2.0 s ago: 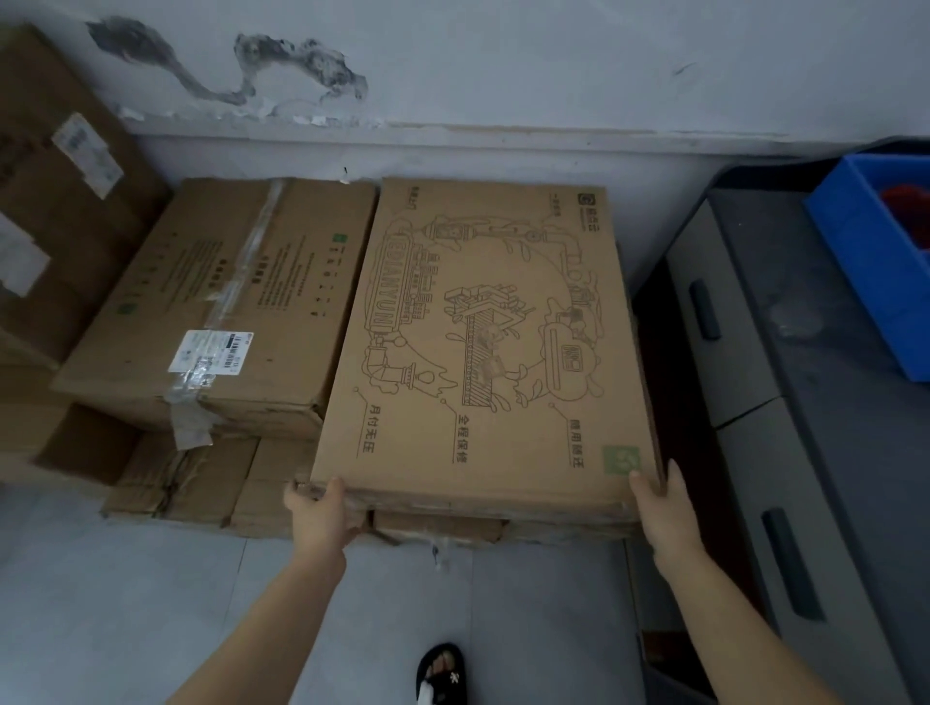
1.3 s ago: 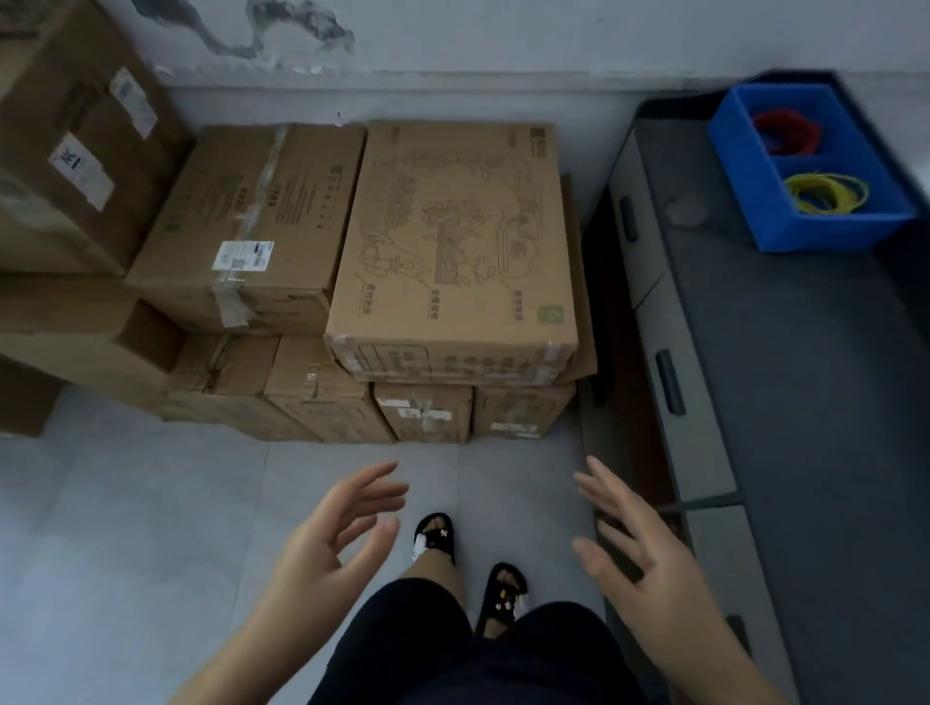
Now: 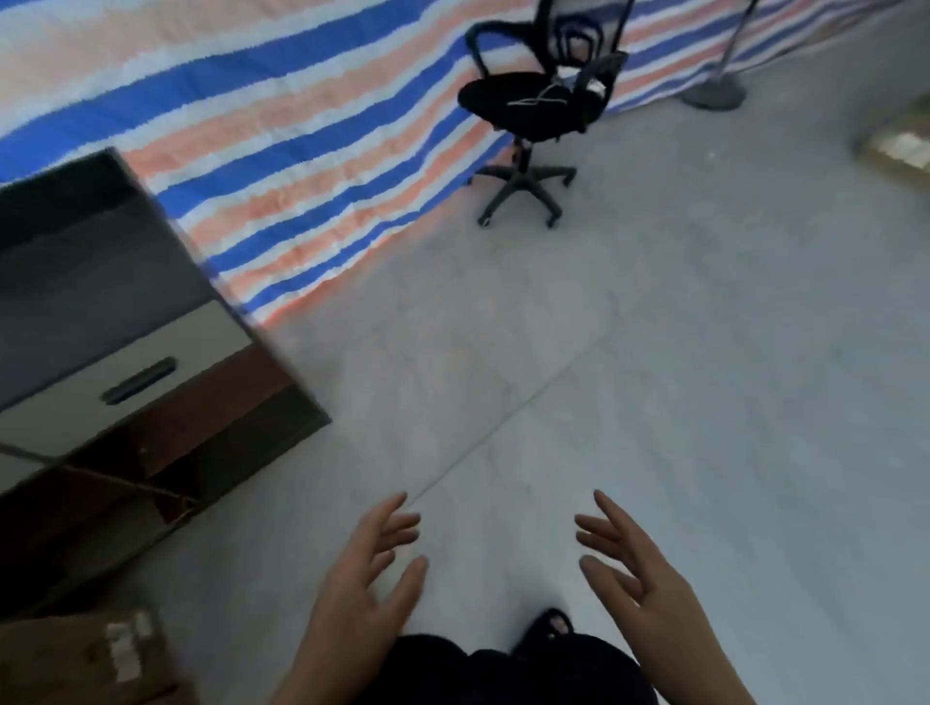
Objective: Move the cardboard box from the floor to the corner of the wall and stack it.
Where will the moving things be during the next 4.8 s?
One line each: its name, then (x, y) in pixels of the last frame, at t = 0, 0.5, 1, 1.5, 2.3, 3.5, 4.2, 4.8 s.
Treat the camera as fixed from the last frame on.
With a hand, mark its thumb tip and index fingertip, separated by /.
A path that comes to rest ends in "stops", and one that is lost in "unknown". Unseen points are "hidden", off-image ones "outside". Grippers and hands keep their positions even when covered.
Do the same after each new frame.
left hand: (439, 565)/(424, 498) (797, 468)/(832, 418) (928, 239)/outside outside outside outside outside outside
right hand: (576, 563)/(584, 490) (897, 560)/outside outside outside outside outside outside outside

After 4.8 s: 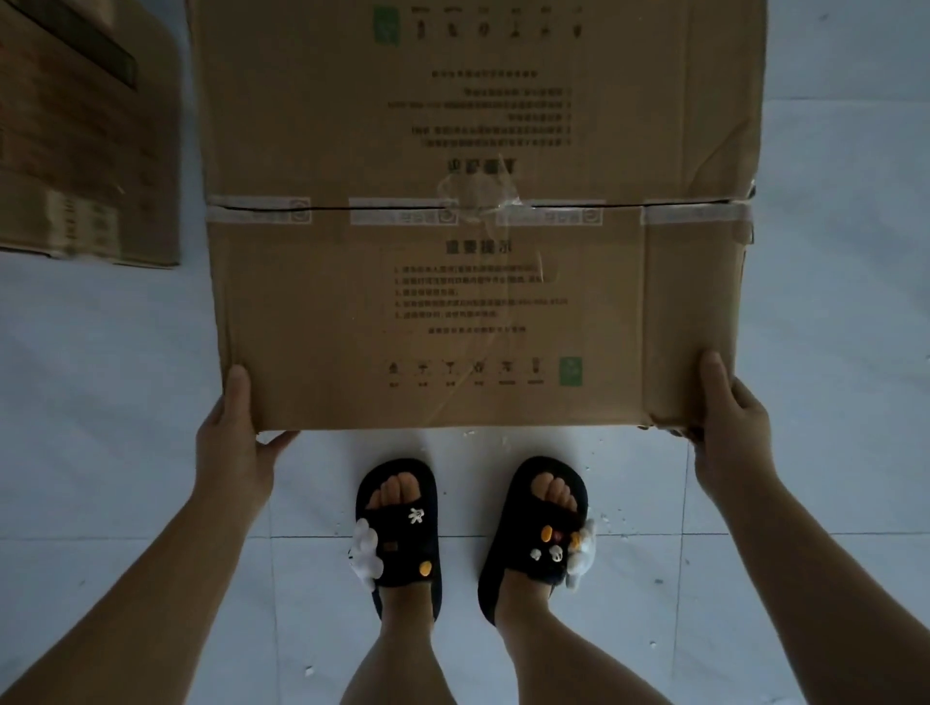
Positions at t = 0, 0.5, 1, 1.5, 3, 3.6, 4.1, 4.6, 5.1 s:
worn cardboard box with taped flaps: (480, 204) (506, 201) hidden hidden hidden hidden hidden hidden hidden
left hand: (242, 364)/(255, 364) outside unknown
right hand: (708, 354)/(683, 370) outside unknown

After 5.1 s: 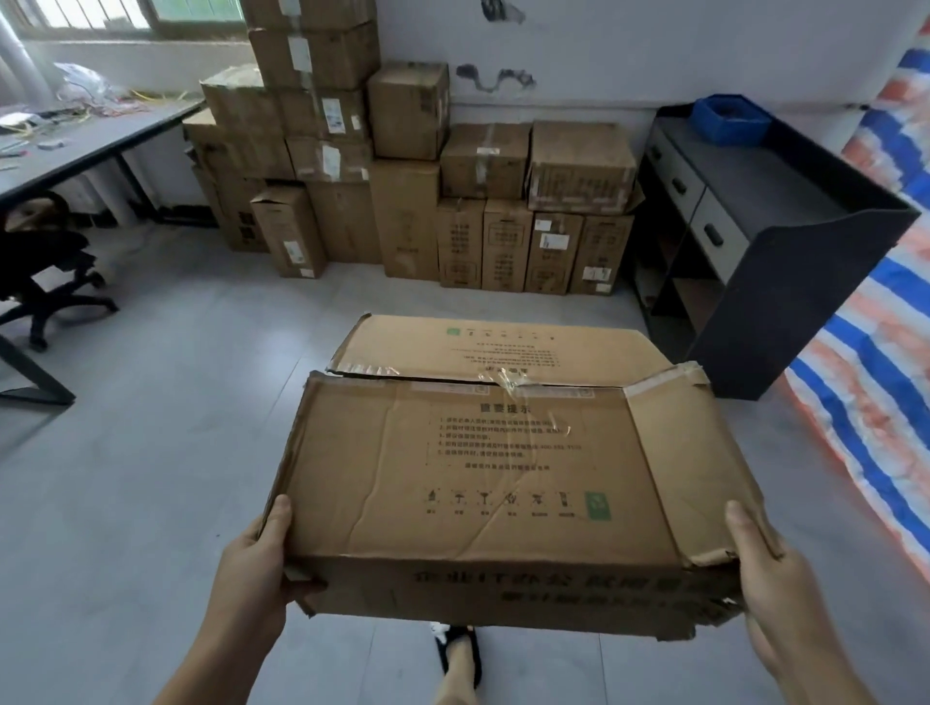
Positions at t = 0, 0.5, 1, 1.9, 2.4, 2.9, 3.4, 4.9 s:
worn cardboard box with taped flaps: (511, 468) (534, 244) (567, 158) (514, 69) (505, 61) (493, 77) (492, 84) (475, 55)
left hand: (286, 494)/(296, 500) (399, 244)/(401, 261) (469, 169)/(464, 187) (445, 73)/(446, 79) (447, 64)/(446, 74) (444, 76)/(439, 83) (452, 90)/(447, 90) (463, 94)/(471, 97)
right hand: (729, 494)/(708, 524) (667, 258)/(658, 290) (660, 151)/(657, 170) (571, 53)/(572, 76) (557, 54)/(558, 66) (541, 83)/(547, 100) (532, 97)/(545, 105) (480, 94)/(495, 107)

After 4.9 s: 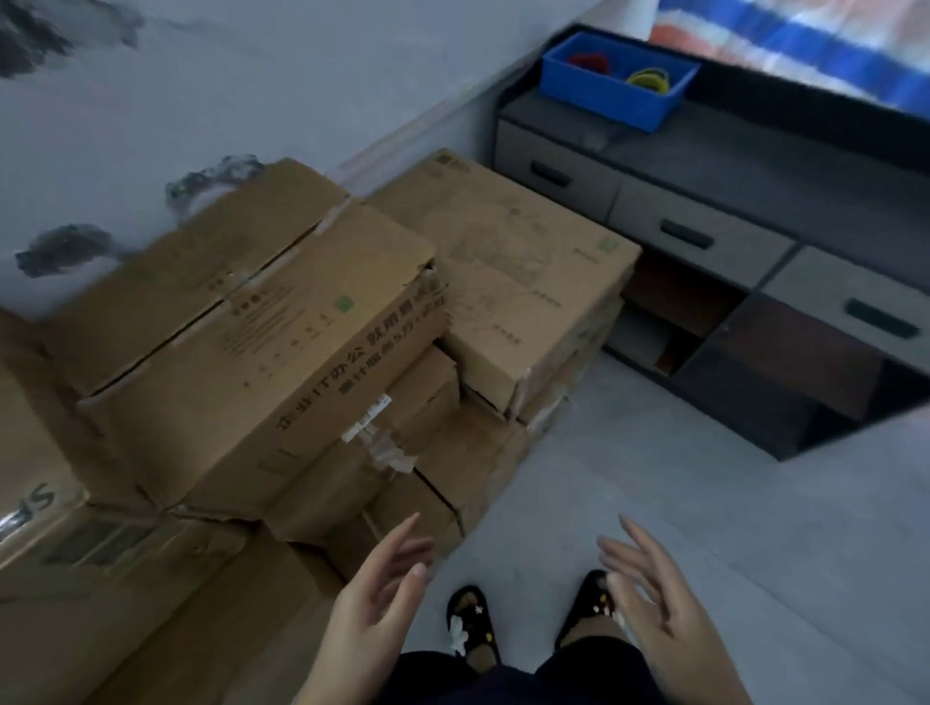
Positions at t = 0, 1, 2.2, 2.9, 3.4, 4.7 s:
left hand: (426, 562)/(427, 513) outside unknown

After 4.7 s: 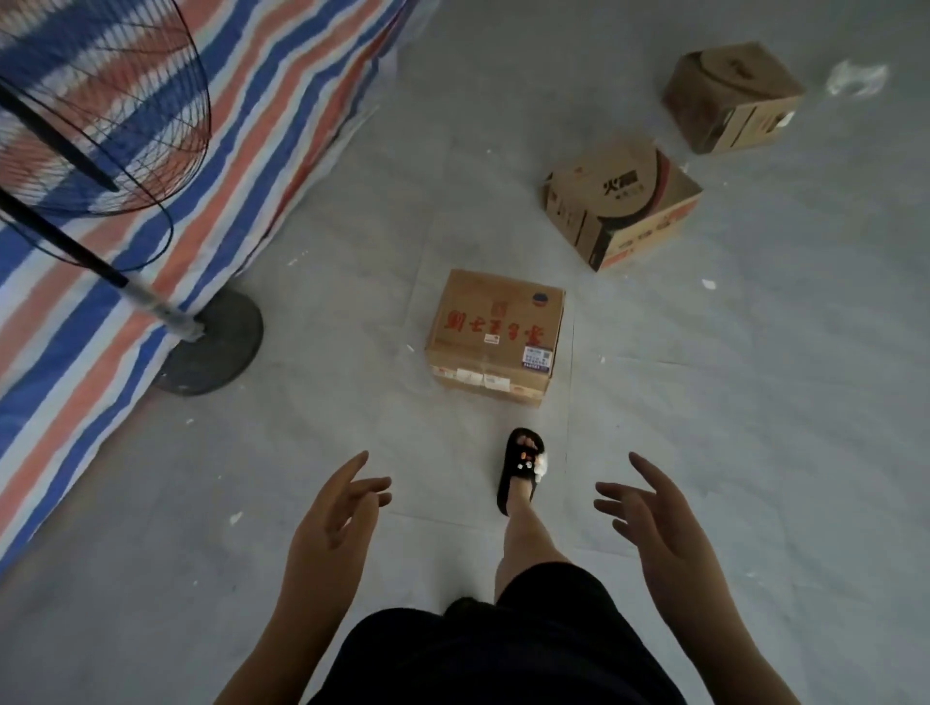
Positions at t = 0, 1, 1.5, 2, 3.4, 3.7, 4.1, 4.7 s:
cardboard box with red lettering: (497, 334) (500, 328) (490, 314) (436, 221) outside outside hidden hidden
left hand: (368, 487)/(372, 450) (439, 334)/(425, 336) (425, 303)/(423, 307) (353, 234)/(345, 236) unknown
right hand: (624, 492)/(626, 454) (549, 358)/(567, 367) (556, 303)/(552, 301) (547, 174)/(539, 170) outside outside unknown

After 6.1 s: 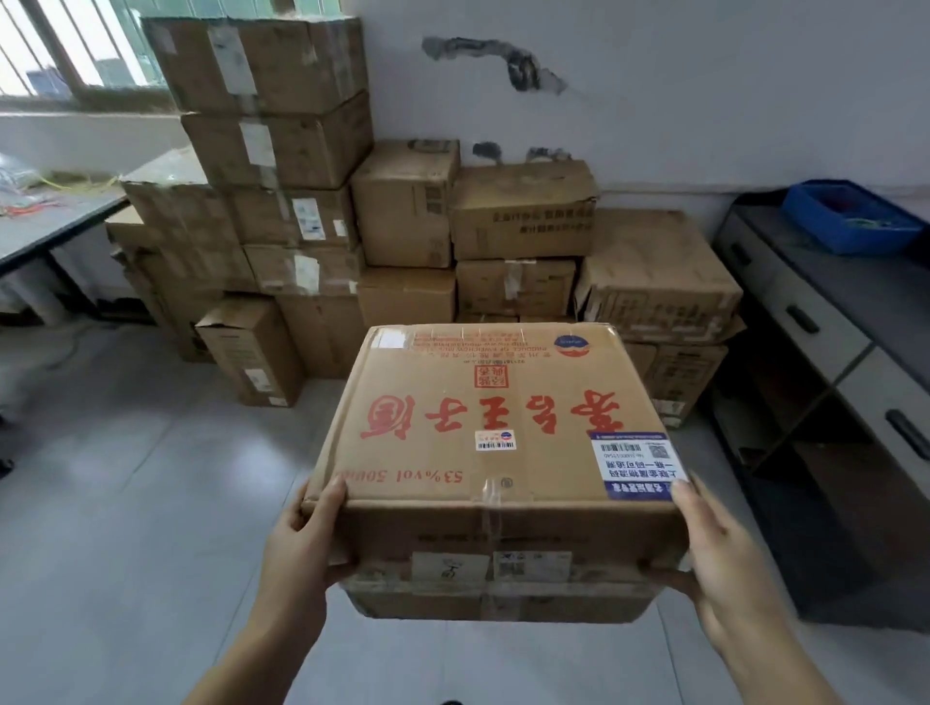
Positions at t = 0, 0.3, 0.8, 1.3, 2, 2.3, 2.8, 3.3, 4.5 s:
cardboard box with red lettering: (497, 458) (497, 295) (520, 142) (504, 103) (505, 105) (505, 104) (509, 106) (509, 106) hidden
left hand: (341, 476)/(345, 468) (385, 297)/(386, 293) (442, 150)/(438, 152) (444, 99)/(440, 105) (454, 92)/(448, 103) (456, 92)/(443, 100) (484, 158)/(489, 147) (489, 205)/(500, 194) (403, 418)/(405, 422)
right hand: (676, 477)/(655, 465) (624, 301)/(619, 299) (606, 134)/(604, 138) (567, 92)/(567, 101) (560, 88)/(558, 89) (558, 89)/(569, 95) (535, 163)/(548, 156) (517, 198)/(545, 214) (272, 474)/(244, 482)

